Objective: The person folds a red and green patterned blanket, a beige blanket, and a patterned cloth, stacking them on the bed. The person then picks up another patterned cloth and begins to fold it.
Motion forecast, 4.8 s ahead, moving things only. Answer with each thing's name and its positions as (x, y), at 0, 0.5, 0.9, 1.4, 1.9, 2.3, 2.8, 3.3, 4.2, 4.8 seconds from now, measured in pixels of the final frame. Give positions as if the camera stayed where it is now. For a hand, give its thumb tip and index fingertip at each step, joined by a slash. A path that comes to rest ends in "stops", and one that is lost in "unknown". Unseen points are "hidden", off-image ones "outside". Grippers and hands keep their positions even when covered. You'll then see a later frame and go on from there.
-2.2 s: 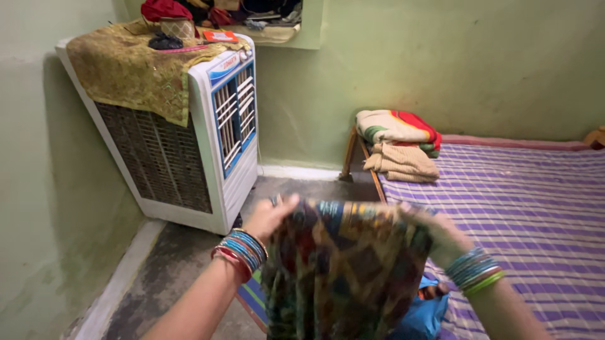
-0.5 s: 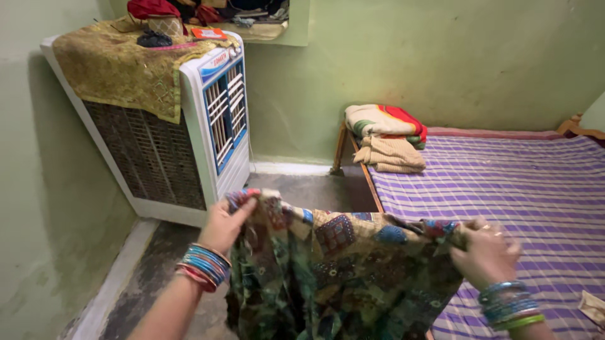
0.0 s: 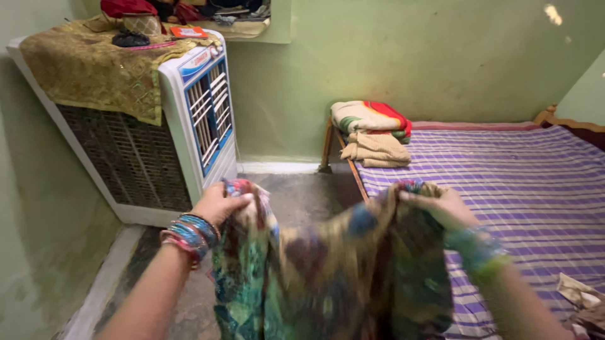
brown and blue patchwork-print cloth: (331, 279) (318, 266) (300, 249) (300, 252) (299, 248) (320, 238) (339, 236) (321, 235) (372, 276) (316, 252)
left hand: (251, 196)/(249, 189) (349, 233)/(330, 213) (304, 197)/(314, 181) (299, 176)/(305, 165) (269, 173)/(274, 163) (277, 169)/(270, 180) (348, 195)/(330, 156) (336, 195)/(338, 168) (304, 271)/(326, 270) (362, 250)/(365, 248)
right hand: (406, 200)/(412, 202) (321, 198)/(323, 199) (336, 231)/(356, 157) (335, 228)/(329, 188) (350, 254)/(346, 224) (369, 208)/(374, 207) (360, 162)/(353, 163) (345, 214)/(345, 179) (437, 268)/(431, 264) (360, 265)/(384, 225)

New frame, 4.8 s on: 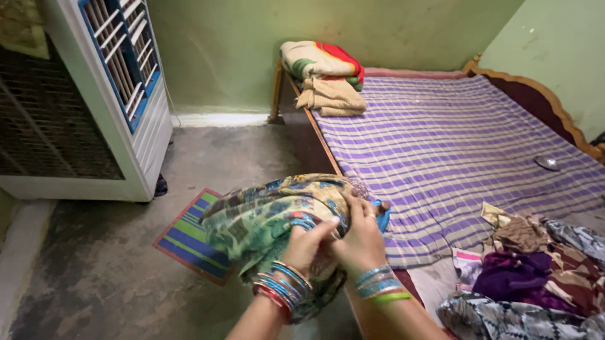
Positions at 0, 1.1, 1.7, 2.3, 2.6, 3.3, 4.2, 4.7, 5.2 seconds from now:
brown and blue patchwork-print cloth: (282, 227) (291, 220) (371, 198) (397, 133) (406, 107) (418, 70) (379, 134) (377, 147) (380, 126)
left hand: (334, 222)/(335, 217) (317, 219)/(302, 201) (354, 155)/(368, 149) (396, 91)/(409, 88) (402, 87)/(414, 82) (399, 69)/(410, 64) (372, 113)/(375, 111) (368, 135)/(349, 129) (371, 109)/(369, 110)
right hand: (329, 235)/(353, 191) (336, 219)/(332, 196) (389, 189)/(385, 155) (432, 109)/(431, 97) (432, 108)/(426, 96) (432, 88)/(429, 76) (391, 125)/(395, 124) (396, 148)/(418, 159) (395, 132)/(398, 137)

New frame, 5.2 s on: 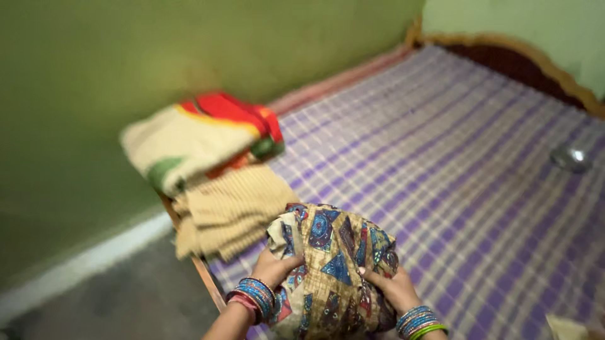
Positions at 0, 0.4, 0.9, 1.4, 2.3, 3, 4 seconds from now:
brown and blue patchwork-print cloth: (331, 269) (165, 112) (124, 70) (145, 102) hidden hidden hidden
left hand: (302, 253)/(300, 242) (156, 119)/(159, 116) (147, 109)/(124, 93) (175, 145)/(165, 126) outside outside outside
right hand: (364, 267)/(372, 259) (240, 115)/(250, 99) (173, 93)/(193, 75) (187, 149)/(198, 125) outside outside outside

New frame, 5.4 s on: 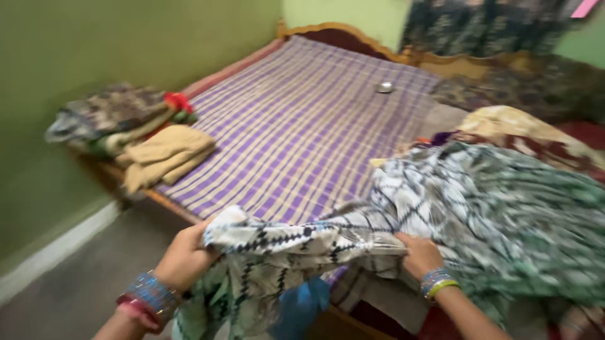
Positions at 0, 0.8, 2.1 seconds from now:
white and green diamond-grid cloth: (454, 217) (427, 235) (290, 294)
left hand: (222, 246)/(236, 218) (248, 278)/(227, 258) outside
right hand: (409, 254)/(395, 236) (349, 277)/(328, 239) (322, 256)/(311, 241)

